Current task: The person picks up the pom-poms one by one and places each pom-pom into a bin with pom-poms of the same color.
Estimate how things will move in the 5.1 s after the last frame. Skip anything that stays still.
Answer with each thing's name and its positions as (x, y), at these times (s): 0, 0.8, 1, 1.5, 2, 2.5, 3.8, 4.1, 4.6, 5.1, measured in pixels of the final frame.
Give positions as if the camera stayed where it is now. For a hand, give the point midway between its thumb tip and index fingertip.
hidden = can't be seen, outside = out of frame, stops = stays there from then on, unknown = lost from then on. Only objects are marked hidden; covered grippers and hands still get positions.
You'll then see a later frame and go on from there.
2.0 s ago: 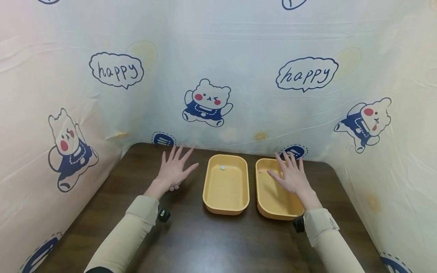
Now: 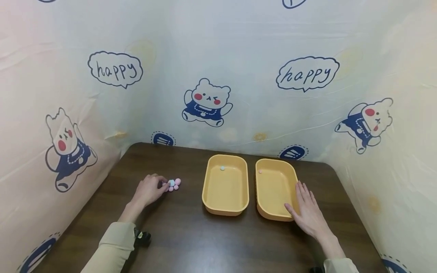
small light blue pom-pom: hidden (165, 181) (165, 181) (165, 182) (163, 181) (159, 177) (164, 173) (166, 169) (174, 165) (185, 165)
left hand: (161, 185) (157, 183) (159, 183) (160, 183) (158, 182) (153, 177) (159, 172) (161, 169) (169, 164) (180, 164)

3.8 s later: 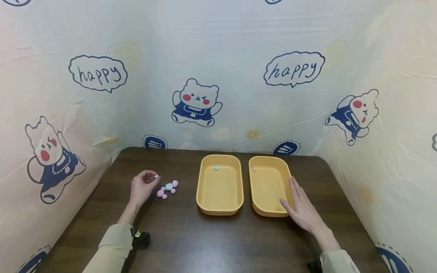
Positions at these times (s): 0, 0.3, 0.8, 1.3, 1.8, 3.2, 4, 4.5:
small light blue pom-pom: (156, 177) (158, 172) (166, 168) (177, 167) (187, 167) (214, 162) (219, 166) (219, 167)
left hand: (151, 176) (153, 172) (161, 167) (172, 167) (182, 167) (209, 163) (214, 166) (213, 166)

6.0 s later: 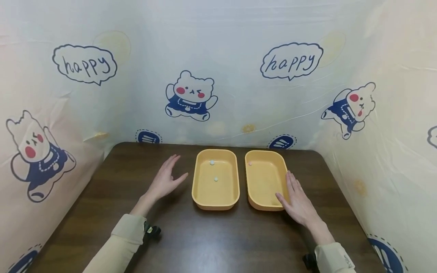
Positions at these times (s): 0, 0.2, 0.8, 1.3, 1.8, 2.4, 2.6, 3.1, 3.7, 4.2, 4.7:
large light blue pom-pom: (163, 182) (163, 182) (163, 182) (163, 182) (163, 182) (163, 181) (161, 181) (160, 181) (160, 179) (167, 175) (180, 170)
left hand: (176, 165) (170, 169) (157, 177) (157, 180) (158, 183) (158, 183) (156, 183) (155, 183) (155, 180) (163, 176) (175, 173)

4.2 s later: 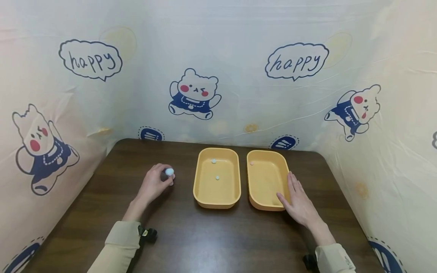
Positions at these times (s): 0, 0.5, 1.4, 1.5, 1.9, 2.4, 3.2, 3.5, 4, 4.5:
large light blue pom-pom: (169, 172) (181, 168) (200, 165) (204, 166) (211, 166) (215, 165) (211, 174) (209, 178) stops
left hand: (165, 174) (177, 170) (196, 167) (199, 167) (206, 168) (210, 168) (212, 167) (208, 164) (189, 169) (168, 177)

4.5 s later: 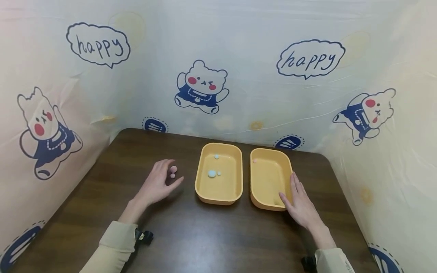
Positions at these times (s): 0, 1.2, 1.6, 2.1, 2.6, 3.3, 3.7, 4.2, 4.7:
large pink pom-pom: (156, 178) (156, 178) (154, 177) (155, 176) (154, 176) (157, 169) (168, 164) (182, 162) (187, 159)
left hand: (171, 170) (149, 178) (150, 178) (150, 177) (148, 177) (152, 170) (163, 167) (176, 163) (182, 161)

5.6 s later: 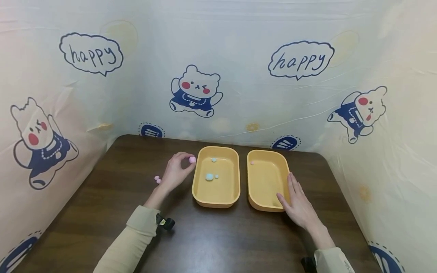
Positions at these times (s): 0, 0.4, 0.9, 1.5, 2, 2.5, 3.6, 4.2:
large pink pom-pom: (193, 159) (195, 160) (202, 159) (212, 159) (223, 161) (241, 167) (261, 179) (259, 181)
left hand: (188, 161) (190, 161) (197, 160) (208, 160) (218, 162) (236, 168) (257, 180) (256, 180)

